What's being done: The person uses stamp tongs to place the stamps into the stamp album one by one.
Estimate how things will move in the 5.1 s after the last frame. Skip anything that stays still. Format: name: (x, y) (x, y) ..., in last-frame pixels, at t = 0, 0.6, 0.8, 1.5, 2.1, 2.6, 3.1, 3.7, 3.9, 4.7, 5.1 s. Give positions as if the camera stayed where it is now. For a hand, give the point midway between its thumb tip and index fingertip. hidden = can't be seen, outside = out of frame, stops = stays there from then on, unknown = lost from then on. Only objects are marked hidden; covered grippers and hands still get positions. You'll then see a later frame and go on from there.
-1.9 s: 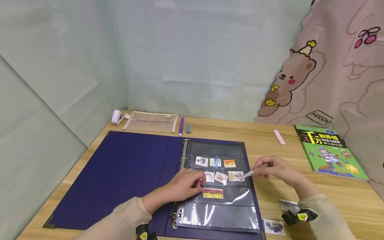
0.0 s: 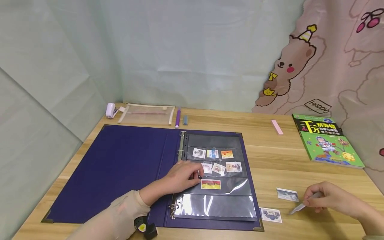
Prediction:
metal stamp tongs: (304, 204) (300, 204) (297, 204) (293, 203) (296, 202) (305, 197) (309, 187) (296, 171) (286, 166) (256, 162) (255, 166)
white stamp with blue design: (270, 215) (270, 215) (270, 215) (270, 215) (272, 214) (277, 207) (279, 195) (267, 178) (258, 173) (233, 170) (231, 175)
right hand: (302, 204) (297, 204) (295, 204) (290, 204) (292, 202) (302, 197) (308, 187) (293, 172) (284, 167) (253, 162) (251, 166)

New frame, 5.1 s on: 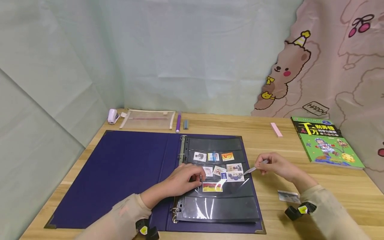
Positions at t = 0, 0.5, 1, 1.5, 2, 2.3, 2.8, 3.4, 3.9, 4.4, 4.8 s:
metal stamp tongs: (256, 167) (257, 170) (254, 171) (254, 168) (254, 169) (254, 167) (253, 168) (254, 167) (256, 161) (270, 166) (280, 170)
white stamp with blue design: (232, 177) (234, 181) (234, 185) (234, 185) (235, 188) stops
right hand: (251, 168) (252, 170) (249, 171) (251, 168) (250, 168) (250, 167) (249, 166) (250, 165) (253, 160) (266, 167) (276, 172)

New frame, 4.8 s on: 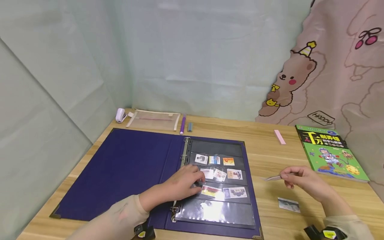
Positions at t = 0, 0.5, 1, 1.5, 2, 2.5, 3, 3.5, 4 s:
metal stamp tongs: (280, 177) (294, 186) (302, 189) (312, 195) (317, 198) (325, 199) (321, 199) (318, 199) (314, 199)
left hand: (196, 188) (199, 202) (193, 209) (191, 209) (191, 208) (191, 208) (191, 207) stops
right hand: (276, 178) (293, 186) (301, 190) (312, 195) (314, 198) (321, 199) (318, 198) (315, 198) (312, 199)

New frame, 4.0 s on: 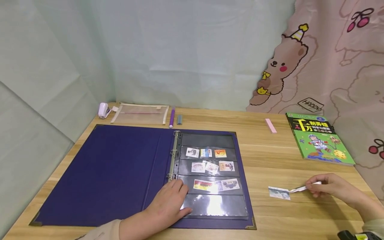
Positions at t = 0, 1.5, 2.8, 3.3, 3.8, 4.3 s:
metal stamp tongs: (305, 187) (302, 185) (285, 167) (265, 168) (244, 172) (232, 174)
gray landscape stamp: (279, 193) (276, 193) (258, 176) (240, 178) (220, 185) (209, 190)
right hand: (303, 187) (301, 185) (284, 167) (263, 168) (240, 171) (228, 174)

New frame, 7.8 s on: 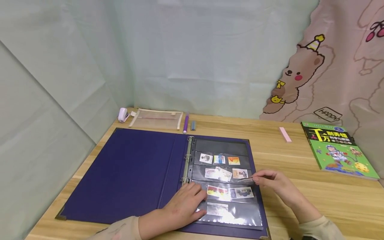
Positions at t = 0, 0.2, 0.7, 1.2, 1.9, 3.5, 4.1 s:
metal stamp tongs: (249, 181) (252, 177) (263, 167) (281, 162) (292, 166) (296, 174) (296, 173)
right hand: (248, 179) (251, 177) (264, 169) (280, 163) (291, 167) (290, 174) (292, 173)

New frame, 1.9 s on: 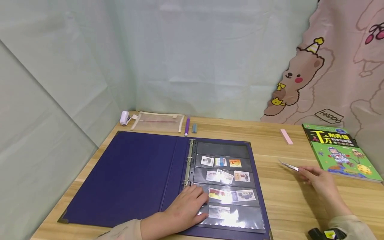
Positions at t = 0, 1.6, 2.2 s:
metal stamp tongs: (294, 168) (298, 176) (298, 175)

